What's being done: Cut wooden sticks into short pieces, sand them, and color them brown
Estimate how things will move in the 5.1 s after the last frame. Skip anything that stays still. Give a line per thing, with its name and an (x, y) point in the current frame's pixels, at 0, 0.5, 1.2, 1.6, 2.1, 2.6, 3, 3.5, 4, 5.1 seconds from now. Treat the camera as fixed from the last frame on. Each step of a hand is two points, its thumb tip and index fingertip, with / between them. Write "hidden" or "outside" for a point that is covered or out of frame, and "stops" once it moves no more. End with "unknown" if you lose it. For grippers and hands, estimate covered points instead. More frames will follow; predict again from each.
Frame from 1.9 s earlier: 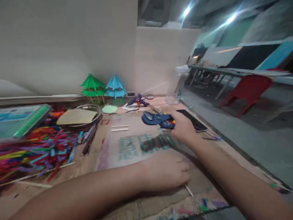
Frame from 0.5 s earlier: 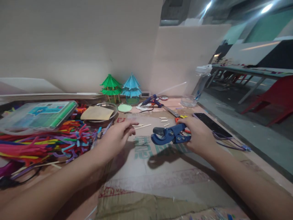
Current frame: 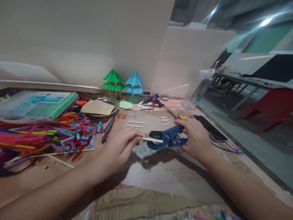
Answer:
blue ratchet cutter: (167, 138) (166, 142) (165, 147) (168, 154) (169, 155) (170, 155) (170, 156) (170, 157) (172, 161) (164, 152)
wooden stick: (152, 140) (153, 144) (156, 158) (163, 174) (162, 176) (161, 177) (162, 178) (162, 179) (164, 183) (151, 123)
left hand: (140, 137)/(143, 142) (141, 143)/(144, 145) (144, 147)/(146, 155) (147, 154)/(150, 165) (147, 154)/(149, 164) (146, 154)/(148, 163) (147, 156)/(149, 164) (147, 156)/(149, 164) (148, 160)/(151, 169) (148, 153)/(151, 158)
right hand: (179, 135)/(173, 123) (175, 135)/(171, 124) (175, 136)/(170, 124) (174, 136)/(177, 133) (175, 133)/(179, 133) (172, 135)/(180, 134) (173, 135)/(180, 134) (173, 134)/(180, 134) (175, 139)/(181, 139) (175, 140)/(178, 145)

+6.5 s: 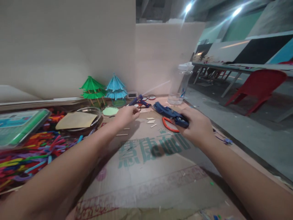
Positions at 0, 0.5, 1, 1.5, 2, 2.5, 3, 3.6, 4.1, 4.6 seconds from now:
blue ratchet cutter: (171, 114) (165, 121) (157, 136) (146, 148) (146, 162) (148, 169) (149, 171) (151, 174) (152, 177) (152, 177)
wooden stick: (121, 135) (121, 136) (121, 130) (129, 155) (142, 177) (144, 192) (146, 198) (148, 204) (149, 209) (152, 203)
left hand: (144, 115)/(143, 114) (114, 137)/(114, 139) (112, 143)/(118, 140) (114, 152)/(117, 163) (121, 167)/(124, 179) (122, 175)/(124, 187) (124, 179)/(126, 190) (126, 181)/(127, 195) (127, 184)/(128, 197) (127, 186)/(127, 200)
right hand: (173, 120)/(172, 116) (170, 126)/(166, 118) (169, 136)/(160, 125) (158, 141)/(151, 131) (153, 146)/(149, 138) (152, 144)/(151, 141) (153, 143)/(154, 143) (152, 144)/(156, 144) (153, 147)/(159, 147) (152, 149)/(158, 147)

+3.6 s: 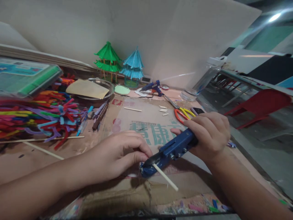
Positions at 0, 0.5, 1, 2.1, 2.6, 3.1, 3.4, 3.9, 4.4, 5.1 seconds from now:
blue ratchet cutter: (168, 153) (169, 156) (168, 156) (164, 146) (175, 114) (192, 104) (186, 107) (177, 110) (174, 113) (160, 124)
wooden stick: (165, 177) (167, 181) (170, 177) (142, 142) (128, 141) (116, 140) (116, 140) hidden hidden hidden
wooden stick: (133, 109) (133, 109) (133, 109) (133, 109) (133, 109) (133, 109) (133, 109) (133, 109) (131, 109) (142, 115)
left hand: (147, 154)/(148, 165) (149, 156)/(150, 167) (149, 158)/(149, 170) (149, 150)/(147, 161) (137, 125)/(136, 128) (158, 104)/(159, 105) (122, 131)/(125, 129) (168, 157)/(170, 150) (131, 108)/(130, 105) (133, 114)/(131, 122)
right hand: (174, 127)/(179, 127) (174, 129)/(182, 130) (172, 131)/(179, 131) (173, 130)/(179, 138) (186, 118)/(184, 115) (194, 109)/(194, 104) (190, 113)/(189, 106) (181, 115)/(183, 114) (186, 120)/(184, 117) (176, 127)/(170, 116)

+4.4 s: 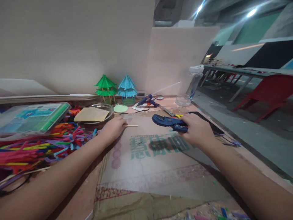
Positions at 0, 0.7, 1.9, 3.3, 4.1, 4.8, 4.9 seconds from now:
blue ratchet cutter: (169, 123) (158, 136) (152, 129) (155, 135) (155, 137) stops
wooden stick: (131, 125) (137, 132) (144, 131) (152, 154) (156, 159) (158, 158) (160, 159)
left hand: (130, 125)/(129, 122) (128, 133)/(128, 139) (132, 130)/(137, 133) (133, 136)/(138, 145) (135, 139)/(137, 146) stops
right hand: (181, 128)/(179, 125) (172, 136)/(165, 126) (161, 125)/(158, 118) (157, 117)/(162, 113) (158, 115)/(161, 113) (158, 115)/(167, 116) (158, 115)/(166, 116)

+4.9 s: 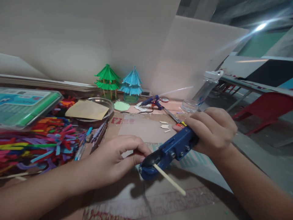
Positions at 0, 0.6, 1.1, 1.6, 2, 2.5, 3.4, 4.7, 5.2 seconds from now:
blue ratchet cutter: (168, 153) (169, 157) (166, 150) (168, 148) (166, 152) (168, 154) (215, 115) (185, 103) (176, 107)
wooden stick: (169, 179) (176, 176) (142, 146) (65, 204) (65, 204) (65, 204) hidden hidden hidden
left hand: (143, 154)/(145, 163) (147, 159)/(150, 171) (144, 154)/(149, 163) (129, 129)/(131, 130) (155, 127)/(153, 124) (92, 169)/(98, 172) (143, 139)/(145, 139) unknown
right hand: (174, 124)/(183, 126) (171, 133)/(179, 131) (169, 127)/(180, 134) (184, 144)/(180, 143) (179, 147)/(176, 146) (179, 148)/(177, 147) (190, 124)/(190, 132) (179, 104)/(177, 103) (176, 117)/(177, 116)

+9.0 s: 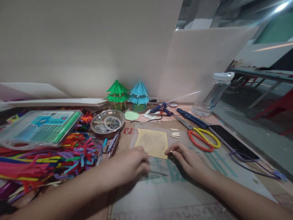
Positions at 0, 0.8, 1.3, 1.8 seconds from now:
yellow sandpaper sheet: (152, 143) (160, 162) (161, 159) (160, 159)
left hand: (144, 163)/(144, 166) (153, 168)/(151, 156) (156, 164)/(155, 155) (156, 164)/(153, 154)
right hand: (172, 150)/(168, 154) (177, 147)/(172, 149) (175, 145)/(175, 149) (170, 153)/(171, 156)

